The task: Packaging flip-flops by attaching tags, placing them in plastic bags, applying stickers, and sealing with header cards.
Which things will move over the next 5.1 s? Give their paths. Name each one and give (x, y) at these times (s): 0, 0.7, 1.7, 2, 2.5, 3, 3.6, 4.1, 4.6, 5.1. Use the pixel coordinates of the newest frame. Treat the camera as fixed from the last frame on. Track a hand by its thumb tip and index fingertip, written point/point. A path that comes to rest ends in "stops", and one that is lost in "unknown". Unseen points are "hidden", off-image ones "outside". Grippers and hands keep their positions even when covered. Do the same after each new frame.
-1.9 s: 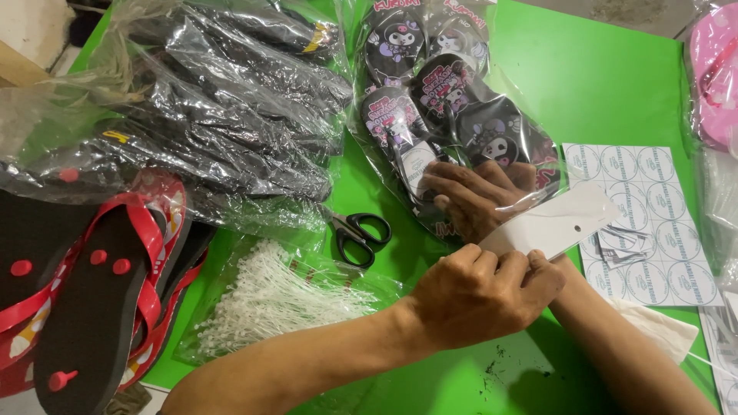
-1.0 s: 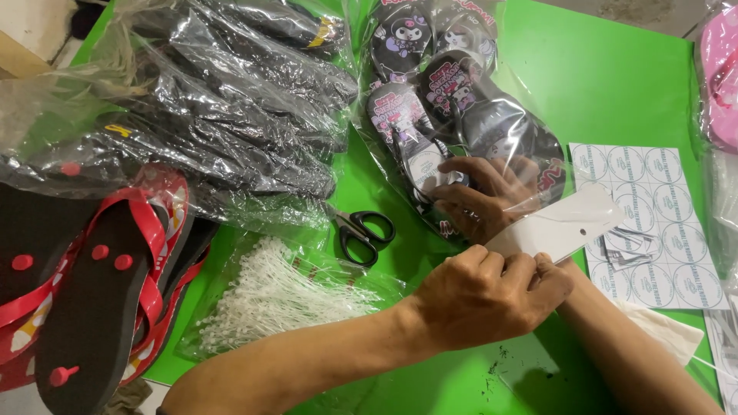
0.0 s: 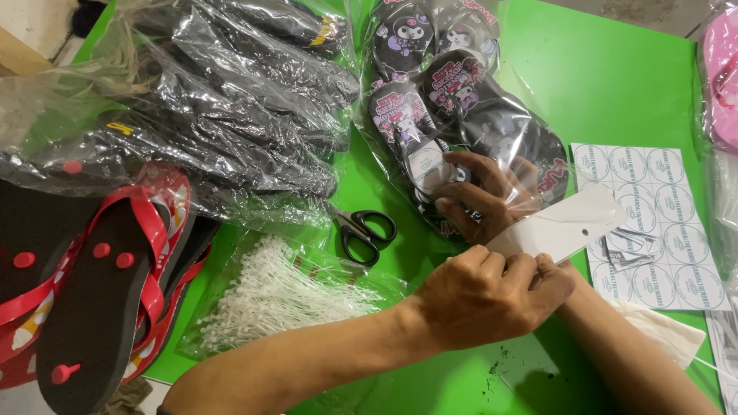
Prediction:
clear bag of Kuromi flip-flops with white header: (480, 159) (479, 160) (478, 161) (477, 159) (475, 165) (494, 152) (658, 143) (614, 159) (594, 186) (609, 149)
left hand: (546, 254)/(545, 267) (549, 259)/(550, 264) (545, 256)/(536, 271) (542, 256)/(536, 266) (512, 275)/(507, 275) (546, 297)/(532, 269) unknown
right hand: (437, 198)/(437, 195) (435, 200)/(424, 179) (440, 209)/(435, 171) (490, 267)/(466, 215) (583, 234)/(600, 185) (640, 193)/(628, 175) outside outside (729, 115)/outside outside

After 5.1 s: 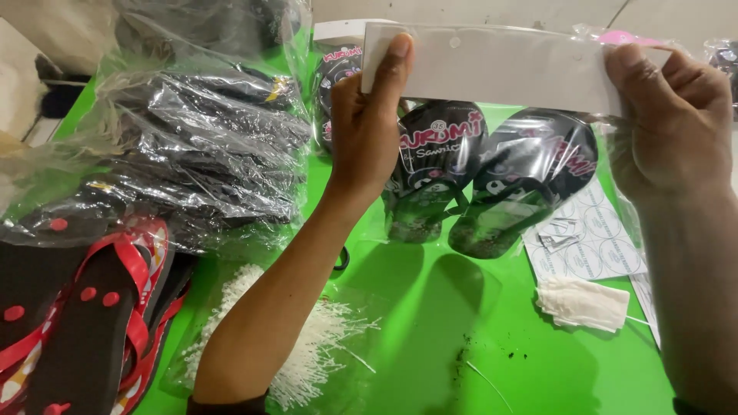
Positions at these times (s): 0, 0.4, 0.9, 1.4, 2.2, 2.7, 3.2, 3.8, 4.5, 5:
clear bag of Kuromi flip-flops with white header: (487, 148) (497, 149) (477, 138) (490, 96) (484, 94) (485, 98) (490, 97) (492, 95) (472, 95) (472, 95)
left hand: (405, 53)/(409, 111) (403, 41)/(376, 113) (379, 19)/(375, 68) (360, 163)/(357, 120) (368, 247)/(367, 221) (374, 249)/(370, 223) (374, 249)/(369, 223) (377, 259)/(373, 228) (386, 271)/(381, 247) (185, 259)/(199, 253)
right hand: (618, 51)/(616, 72) (647, 36)/(631, 20) (523, 159)/(522, 151) (534, 67)/(530, 81) (500, 80)/(515, 54) (485, 64)/(489, 55) (488, 64)/(475, 60) (497, 82)/(534, 59) (485, 98)/(514, 69) (484, 261)/(477, 215)

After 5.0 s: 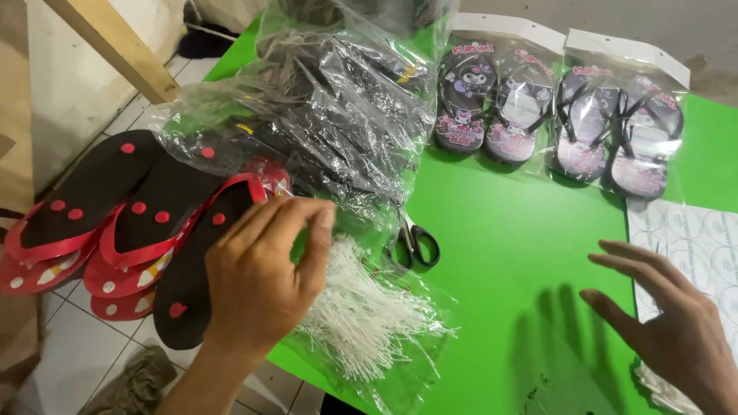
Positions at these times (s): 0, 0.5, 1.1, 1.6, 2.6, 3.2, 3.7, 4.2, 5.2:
black Kuromi flip-flop: hidden hidden hidden outside (291, 134) (384, 237) (564, 268) (600, 291) (572, 271)
black Kuromi flip-flop: hidden hidden hidden hidden hidden (262, 85) (512, 182) (493, 188) (507, 219)
left hand: (330, 217)/(333, 214) (326, 112)/(339, 60) outside (348, 33)/(355, 6) (271, 133)/(272, 107) (305, 227)/(228, 129) (518, 212)/(492, 206) (486, 202)/(470, 192) (537, 249)/(558, 239)
right hand: (589, 306)/(596, 255) (552, 355)/(550, 319) (547, 343)/(552, 311) (548, 335)/(557, 310) (544, 344)/(548, 317) (564, 378)/(576, 322) (607, 330)/(600, 305) (706, 333)/(675, 304) (687, 338)/(648, 316)

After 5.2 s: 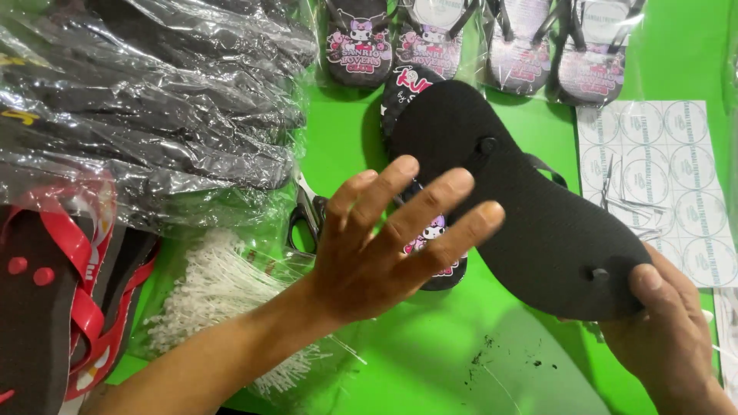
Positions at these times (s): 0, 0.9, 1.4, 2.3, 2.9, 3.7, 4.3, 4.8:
black Kuromi flip-flop: (519, 207) (473, 254) (452, 243) (495, 297) (472, 260) (461, 300) (441, 255) (437, 174)
left hand: (466, 205)/(482, 202) (456, 216)/(483, 205) (487, 249)/(501, 237) (508, 369)/(518, 278) (504, 330)/(483, 233) (499, 345)/(506, 345) (506, 325)/(507, 334) (448, 224)/(439, 245)
right hand: (643, 272)/(602, 245) (592, 335)/(544, 285) (579, 274)/(541, 240) (523, 338)/(597, 229) (501, 310)/(554, 218) (552, 346)/(548, 298) (620, 346)/(595, 269) (597, 282)/(601, 259)

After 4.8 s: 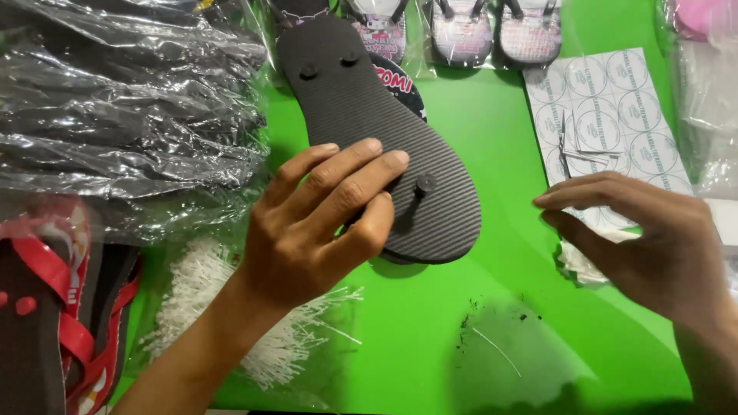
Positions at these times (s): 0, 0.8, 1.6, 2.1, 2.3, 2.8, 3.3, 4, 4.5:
black Kuromi flip-flop: (375, 144) (293, 123) (285, 122) (335, 181) (334, 179) (336, 175) (330, 190) (314, 223) (313, 226)
black-handled scissors: hidden hidden hidden (523, 225) (513, 237) (475, 226) (434, 213) (462, 215) (455, 233)
left hand: (395, 189)/(388, 210) (255, 188)/(266, 161) (332, 220)/(310, 257) (373, 236)/(389, 236) (363, 227)/(396, 217) (360, 221)/(381, 200) (352, 233)/(335, 189) (333, 249)/(342, 220) (326, 241)/(348, 226)
right hand: (555, 228)/(554, 206) (375, 250)/(364, 235) (426, 230)/(407, 193) (514, 259)/(511, 222) (487, 266)/(498, 216) (459, 250)/(464, 209) (406, 216)/(414, 185) (442, 254)/(442, 195) (434, 256)/(427, 199)

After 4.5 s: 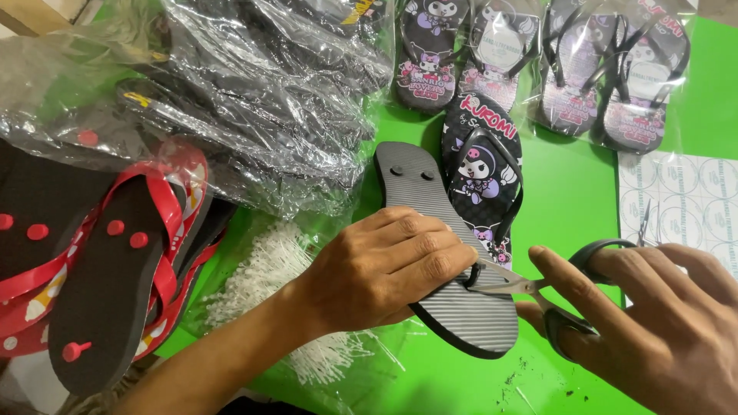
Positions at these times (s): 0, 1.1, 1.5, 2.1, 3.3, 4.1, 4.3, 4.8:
black-handled scissors: (547, 288) (544, 287) (540, 289) (537, 289) (537, 280) (541, 287) (539, 283) (532, 284)
left hand: (453, 264)/(473, 255) (456, 255)/(472, 256) (454, 253)/(474, 255) (455, 255)/(472, 254) (459, 265)/(476, 245) (460, 249)/(478, 246) (456, 254)/(477, 244) (454, 263)/(476, 238)
right hand: (521, 304)/(537, 249) (533, 314)/(540, 263) (522, 320)/(539, 267) (515, 317)/(537, 272) (533, 288)/(546, 259) (538, 308)/(553, 276) (535, 294)/(553, 271) (510, 302)/(526, 275)

